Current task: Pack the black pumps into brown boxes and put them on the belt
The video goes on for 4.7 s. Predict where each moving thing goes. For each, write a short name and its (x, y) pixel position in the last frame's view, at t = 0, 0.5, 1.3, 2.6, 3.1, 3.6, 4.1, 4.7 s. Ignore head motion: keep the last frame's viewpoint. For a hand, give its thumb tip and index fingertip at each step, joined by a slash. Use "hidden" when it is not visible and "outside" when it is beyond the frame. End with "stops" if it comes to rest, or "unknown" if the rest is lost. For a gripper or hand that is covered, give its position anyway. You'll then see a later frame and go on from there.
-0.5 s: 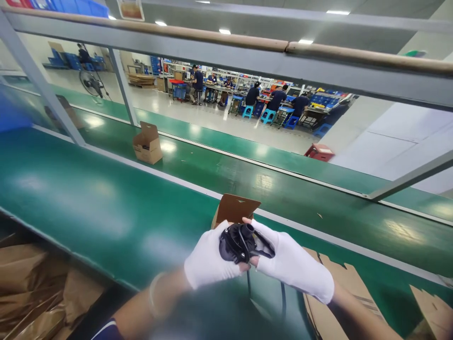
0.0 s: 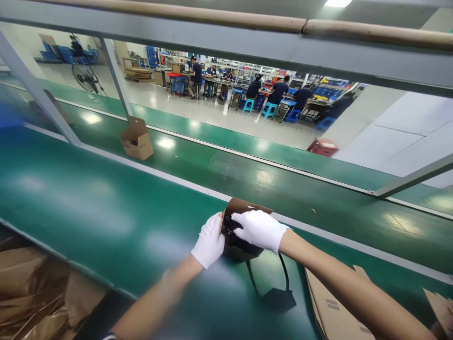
black pump with cable: (234, 230) (231, 234) (247, 242) (238, 225) (238, 226) (241, 225) (240, 221) (267, 176)
brown cardboard box: (242, 231) (243, 232) (242, 231) (242, 227) (242, 226) (244, 225) (244, 223) (261, 177)
brown cardboard box: (340, 307) (340, 307) (340, 307) (340, 307) (340, 307) (340, 307) (340, 307) (372, 331)
left hand: (217, 232)/(222, 214) (219, 235)/(223, 215) (252, 251)/(253, 231) (237, 267)/(246, 248) (236, 267)/(246, 247) (237, 267)/(246, 246) (235, 253)/(244, 238) (253, 186)/(252, 181)
right hand: (237, 226)/(236, 223) (228, 238)/(227, 234) (305, 323)/(286, 311) (253, 238)/(247, 234) (251, 237)/(248, 233) (252, 226)/(255, 228) (253, 238)/(250, 240) (364, 272)/(369, 281)

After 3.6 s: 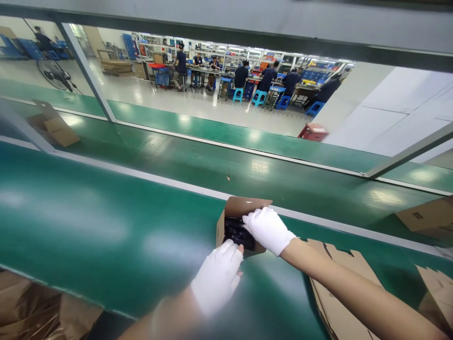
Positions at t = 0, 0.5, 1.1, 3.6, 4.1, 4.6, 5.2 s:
black pump with cable: (237, 232) (235, 228) (267, 172) (190, 153) (161, 145) stops
brown cardboard box: (241, 228) (242, 225) (268, 170) (189, 151) (162, 144) stops
brown cardboard box: (350, 288) (350, 288) (375, 313) hidden hidden (244, 254) (250, 281)
left hand: (237, 272)/(245, 248) (233, 256)/(243, 240) (248, 181)/(247, 176) (202, 149)/(199, 147) (188, 159)/(189, 159) (219, 210)/(203, 192) (234, 241)/(234, 227)
right hand: (250, 225)/(253, 227) (252, 239)/(249, 241) (363, 258)/(367, 265) unknown

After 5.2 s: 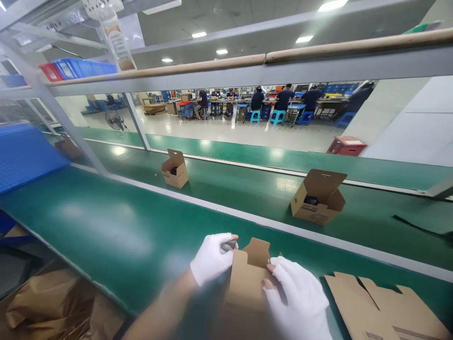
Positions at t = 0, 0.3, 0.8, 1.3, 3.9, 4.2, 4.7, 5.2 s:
brown cardboard box: (249, 288) (258, 293) (261, 326) (256, 333) (230, 266) (214, 237) (221, 237) (221, 237)
black pump with cable: hidden outside outside outside outside (334, 200) (327, 210) (311, 232)
left hand: (239, 252)/(241, 240) (252, 303)/(249, 249) outside/(260, 302) outside/(241, 265) (216, 238)/(216, 235) (194, 223)/(195, 216) (220, 279)/(216, 297) (294, 263)/(290, 242)
right hand: (271, 275)/(270, 264) (259, 324)/(277, 326) (306, 305)/(294, 282) (266, 318)/(246, 286) (285, 215)/(280, 210) (329, 208)/(343, 209) unknown

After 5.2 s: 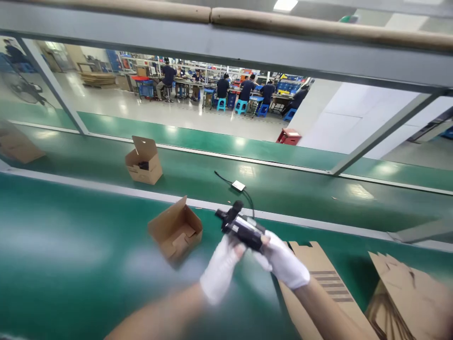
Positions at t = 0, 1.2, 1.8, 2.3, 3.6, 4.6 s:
brown cardboard box: (176, 231) (176, 231) (170, 235) (183, 236) (180, 232) (192, 232)
black pump with cable: (242, 228) outside (134, 256) (146, 245) (169, 249) (164, 250)
left hand: (236, 250)/(237, 228) outside/(208, 336) (170, 261)/(131, 231) (161, 255)/(152, 222) (164, 262)/(175, 247) (178, 255)/(185, 245)
right hand: (261, 234)/(241, 229) (197, 300)/(190, 293) (178, 248)/(169, 221) (167, 244)/(169, 244) (213, 319)/(210, 291) (192, 228)/(194, 218)

